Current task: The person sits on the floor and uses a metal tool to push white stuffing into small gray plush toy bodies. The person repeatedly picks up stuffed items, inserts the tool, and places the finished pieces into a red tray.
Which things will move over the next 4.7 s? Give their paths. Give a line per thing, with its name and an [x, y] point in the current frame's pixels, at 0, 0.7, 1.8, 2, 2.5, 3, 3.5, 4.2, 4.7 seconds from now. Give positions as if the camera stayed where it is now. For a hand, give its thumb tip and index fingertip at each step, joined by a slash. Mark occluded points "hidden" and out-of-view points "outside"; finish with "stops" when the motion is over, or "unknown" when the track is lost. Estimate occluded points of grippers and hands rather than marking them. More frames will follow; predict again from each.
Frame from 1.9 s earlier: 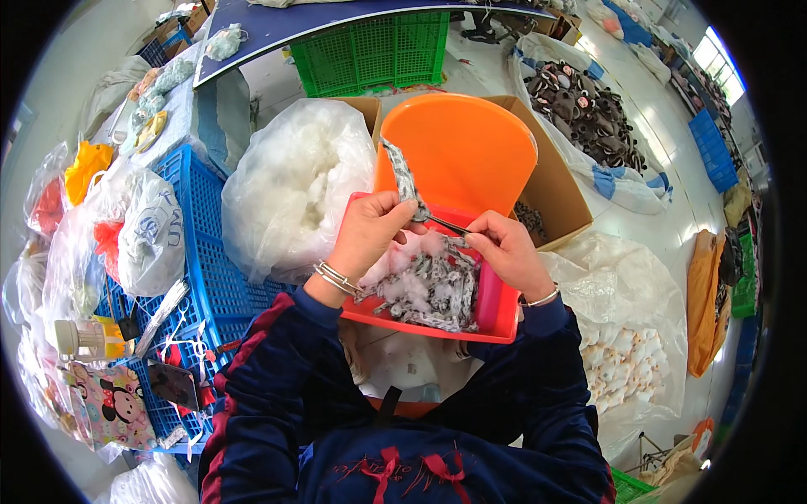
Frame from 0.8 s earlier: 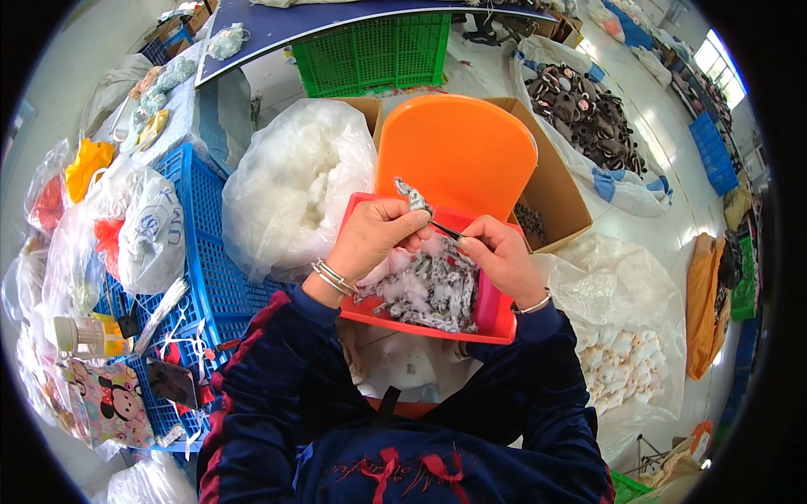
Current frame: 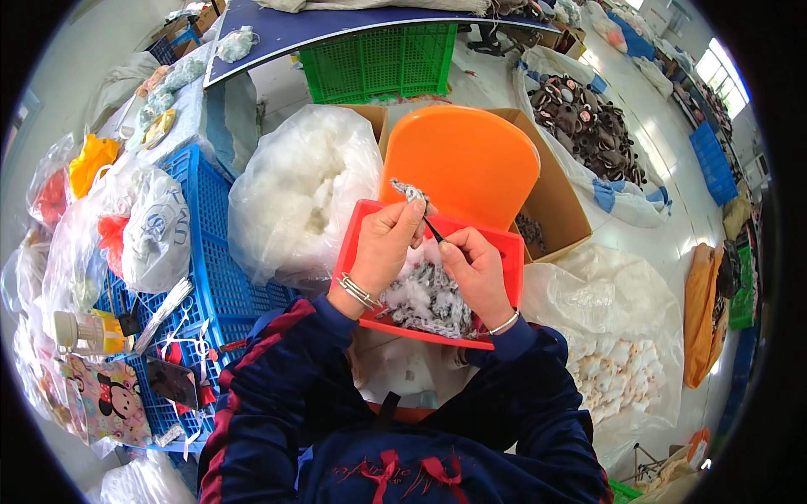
metal tweezers: [435, 233] [442, 231] [439, 228] [442, 234] [442, 231] [442, 228] [451, 234] [465, 242] [467, 246]
gray spotted plush piece: [414, 195] [414, 186] [423, 200] [413, 191] [404, 190] [397, 188] [371, 173] [410, 198] [426, 206]
tuft of white stuffing: hidden hidden hidden hidden hidden hidden hidden [439, 234] [456, 237]
left hand: [417, 202]/[432, 219] [418, 202]/[427, 218] [420, 201]/[435, 210] [433, 214]/[444, 224] [431, 208]/[421, 234] [417, 204]/[415, 217] [391, 186]/[391, 199] [426, 212]/[427, 232] [446, 226]/[447, 246]
right hand: [443, 249]/[444, 251] [453, 246]/[452, 248] [447, 245]/[449, 246] [446, 247]/[447, 251] [451, 245]/[452, 249] [455, 245]/[457, 248] [439, 294]/[444, 289] [480, 253]/[483, 253] [468, 250]/[468, 252]

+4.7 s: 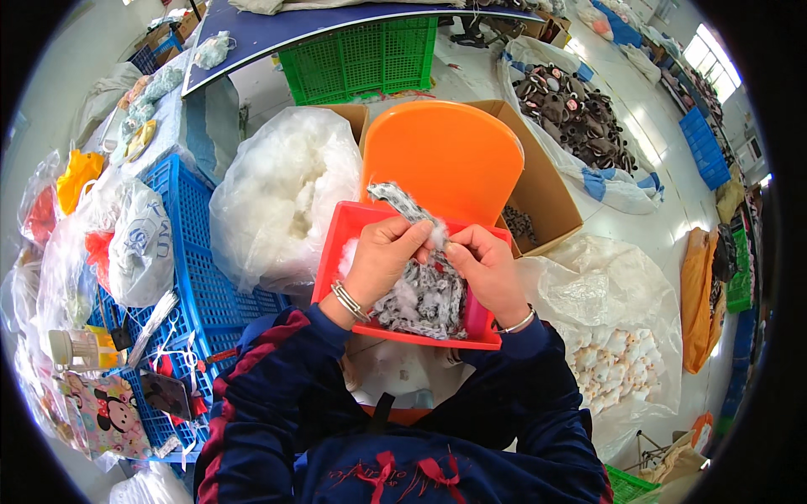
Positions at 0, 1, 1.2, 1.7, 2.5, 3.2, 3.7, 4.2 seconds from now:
metal tweezers: [449, 244] [435, 247] [441, 243] hidden hidden [493, 208] [491, 206] [532, 188]
gray spotted plush piece: [403, 205] [361, 195] [376, 199] [403, 210] [414, 226] [412, 227] [447, 243] [470, 234]
tuft of white stuffing: [436, 236] [404, 234] [420, 239] [441, 249] [432, 258] hidden hidden hidden
left hand: [426, 226]/[428, 246] [387, 210]/[387, 228] [398, 212]/[403, 233] [428, 230]/[426, 254] [422, 229]/[426, 234] [424, 238]/[432, 250] [445, 255]/[446, 276] [437, 244]/[454, 261]
right hand: [450, 249]/[450, 250] [449, 263]/[453, 261] [453, 252]/[457, 251] [446, 252]/[448, 250] [447, 253]/[447, 250] [467, 227]/[469, 238] [461, 219]/[459, 227] [500, 195]/[497, 207]

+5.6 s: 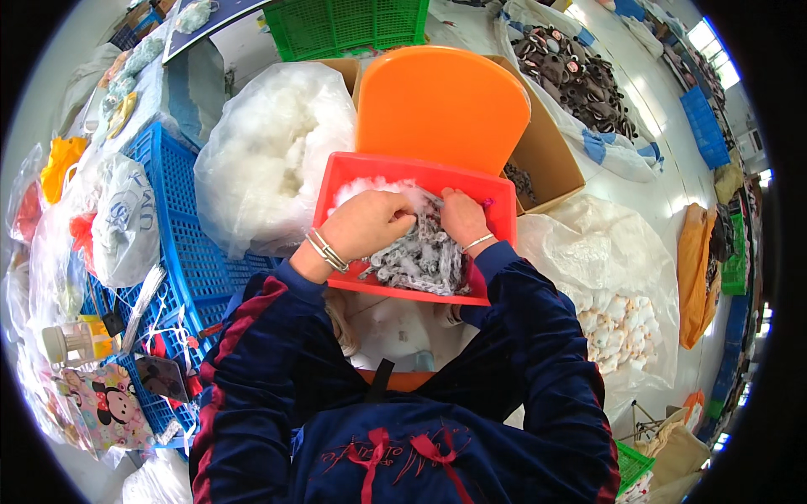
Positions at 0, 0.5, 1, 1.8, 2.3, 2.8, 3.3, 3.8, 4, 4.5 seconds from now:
metal tweezers: hidden [443, 190] [478, 179] [477, 183] [461, 172] [452, 175] [442, 189] [436, 208] [457, 184] [475, 169]
gray spotted plush piece: hidden hidden [433, 176] [407, 171] [392, 162] [390, 161] [404, 162] hidden hidden hidden
gray spotted plush piece: hidden hidden hidden hidden hidden hidden hidden hidden [427, 210] [415, 174]
left hand: [408, 220]/[407, 219] [406, 223]/[403, 223] [439, 211]/[435, 210] [441, 200]/[437, 218] [429, 189]/[433, 203] [424, 185]/[420, 204] [416, 175]/[412, 193] [419, 240]/[414, 231] [422, 218]/[414, 219] [435, 192]/[436, 190]
right hand: [446, 206]/[449, 203] [452, 206]/[459, 201] [455, 211]/[452, 205] [454, 215]/[456, 216] [467, 192]/[464, 199] [445, 204]/[444, 203] [435, 216]/[431, 211] [427, 224]/[431, 213] [441, 200]/[446, 204] [447, 183]/[442, 185]

